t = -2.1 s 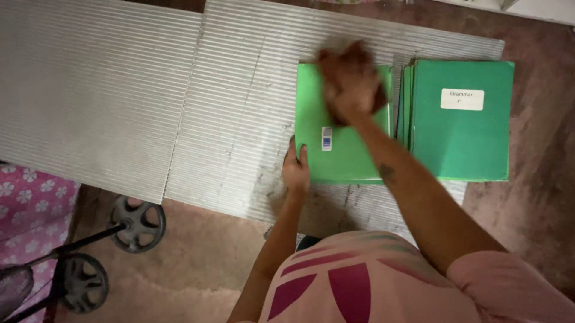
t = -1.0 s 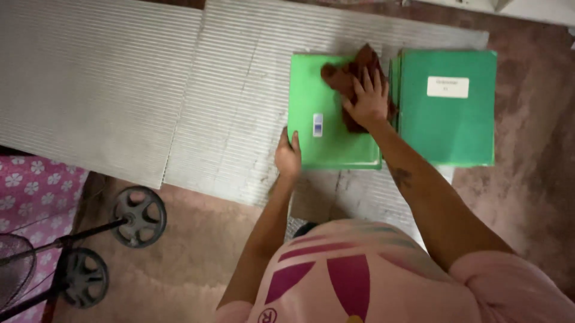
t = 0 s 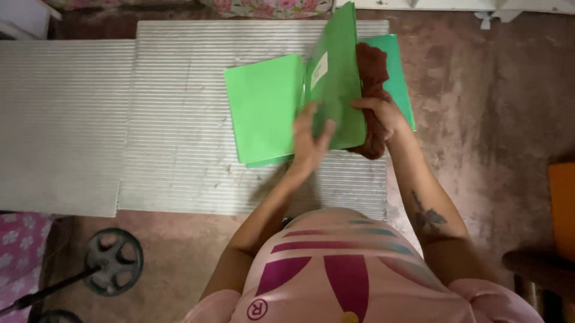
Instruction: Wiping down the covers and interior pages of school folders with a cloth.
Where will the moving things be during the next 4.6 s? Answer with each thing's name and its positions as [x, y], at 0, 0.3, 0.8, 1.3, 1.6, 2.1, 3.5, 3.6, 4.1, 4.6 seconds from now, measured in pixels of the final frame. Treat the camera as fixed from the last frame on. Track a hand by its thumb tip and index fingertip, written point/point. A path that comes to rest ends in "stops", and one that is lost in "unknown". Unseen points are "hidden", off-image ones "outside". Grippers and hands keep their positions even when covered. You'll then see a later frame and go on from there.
brown cloth: [372, 94] [394, 99] [398, 96] [417, 79] [307, 114] [306, 88] [316, 100] [317, 106] [372, 105] [369, 113]
green folder labeled Grammar #20: [334, 83] [341, 92] [348, 89] [362, 90] [384, 94] stops
plain green folder: [267, 109] [267, 109] [267, 109] [267, 109] [267, 109] [267, 109] [267, 109] [267, 109] [267, 109] [300, 112]
left hand: [333, 125]/[317, 106] [307, 121]/[299, 128] [314, 110]/[307, 103] [317, 116]/[310, 105] [254, 128]/[239, 121] [264, 137]/[247, 130] [267, 139]/[252, 127] [274, 141]/[257, 125] [287, 158]/[266, 133] [284, 146]/[269, 123]
right hand: [352, 106]/[358, 89] [370, 108]/[372, 111] [386, 99]/[395, 86] [405, 78]/[421, 81] [305, 119]/[312, 114] [289, 98]/[296, 83] [312, 106]/[317, 87] [315, 110]/[318, 94] [371, 93]/[375, 84] [354, 108]/[365, 89]

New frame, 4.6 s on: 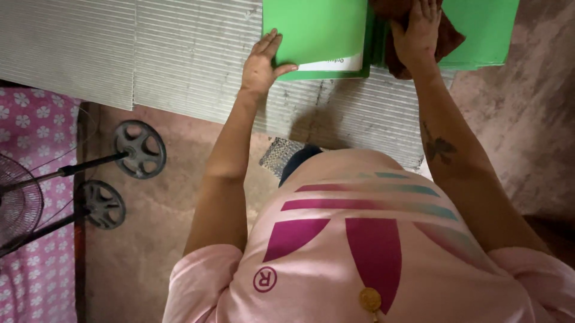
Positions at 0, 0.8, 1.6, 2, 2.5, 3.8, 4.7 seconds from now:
brown cloth: [413, 31] [307, 28] [318, 38] [349, 51] [384, 62] [244, 12] [299, 43]
plain green folder: [314, 18] outside [275, 3] outside [278, 5] [282, 7] [275, 14]
left hand: [297, 71]/[281, 38] [271, 57]/[263, 53] [275, 87]/[257, 64] [262, 74]/[260, 52] [262, 94]/[258, 53] [259, 67]/[247, 60] [255, 47]/[242, 29]
right hand: [394, 22]/outside [305, 40]/[315, 31] [298, 46]/[294, 27] [316, 69]/[317, 48] [389, 44]/[400, 42] [251, 23]/[236, 4] [320, 64]/[315, 51]

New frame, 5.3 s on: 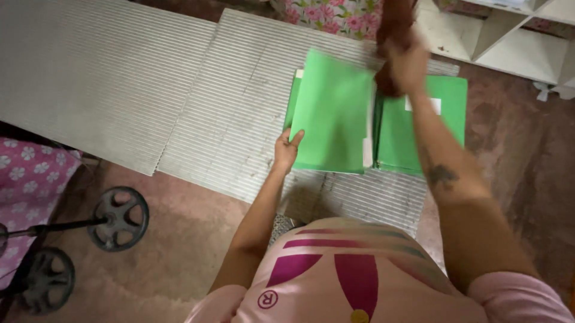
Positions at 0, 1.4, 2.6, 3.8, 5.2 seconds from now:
brown cloth: [395, 40] [328, 108] [451, 176] [465, 133] [299, 122]
plain green folder: [334, 112] [317, 113] [416, 122] [408, 115] [431, 132]
left hand: [301, 134]/[300, 130] [292, 136]/[280, 131] [380, 136]/[372, 122] [354, 123]/[349, 109] [330, 180]/[301, 150]
right hand: [383, 51]/[387, 34] [311, 120]/[316, 105] [451, 163]/[450, 167] [462, 130]/[476, 127] [290, 122]/[291, 113]

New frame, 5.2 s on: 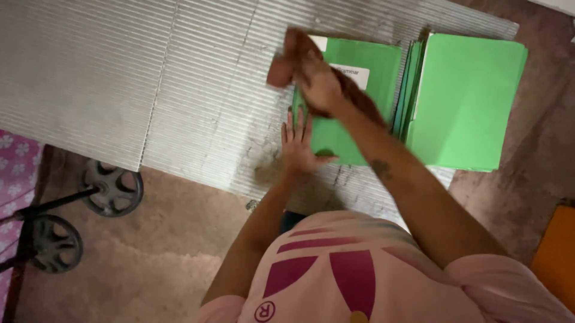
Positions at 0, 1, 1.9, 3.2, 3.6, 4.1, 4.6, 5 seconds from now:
brown cloth: [310, 76] [384, 66] [326, 120] [405, 93] [409, 124] [422, 105] [394, 108] [432, 94]
green Grammar folder with white corner sticker: [347, 101] [347, 101] [348, 110] [369, 101] [365, 99] [365, 102] [346, 95] [368, 109]
left hand: [340, 154]/[309, 115] [341, 158]/[323, 119] [301, 154]/[302, 142] [314, 138]/[333, 120] [323, 144]/[321, 114] [322, 144]/[319, 116] [316, 141]/[321, 115] [312, 128]/[310, 125]
right hand: [298, 75]/[299, 62] [368, 81]/[378, 55] [312, 149]/[314, 129] [370, 130]/[374, 113] [414, 126]/[414, 117] [432, 108]/[429, 101] [403, 114]/[401, 108] [442, 98]/[437, 95]

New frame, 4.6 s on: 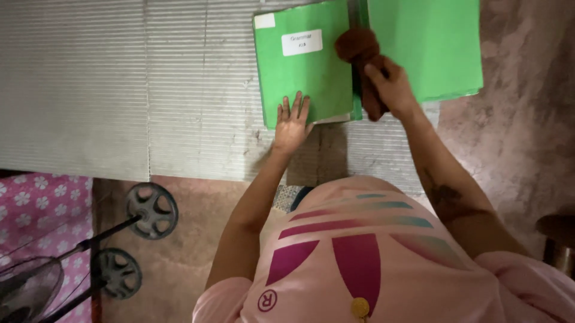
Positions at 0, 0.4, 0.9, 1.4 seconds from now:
brown cloth: [363, 67] [390, 41] [336, 80] [338, 39]
green Grammar folder with white corner sticker: [304, 65] [320, 69] [300, 73] [284, 82]
left hand: [309, 124]/[305, 97] [296, 110]/[295, 109] [278, 116]/[282, 116] [268, 120]/[270, 124]
right hand: [371, 69]/[371, 65] [401, 41]/[396, 40] [332, 101]/[339, 87] [317, 56]/[334, 36]

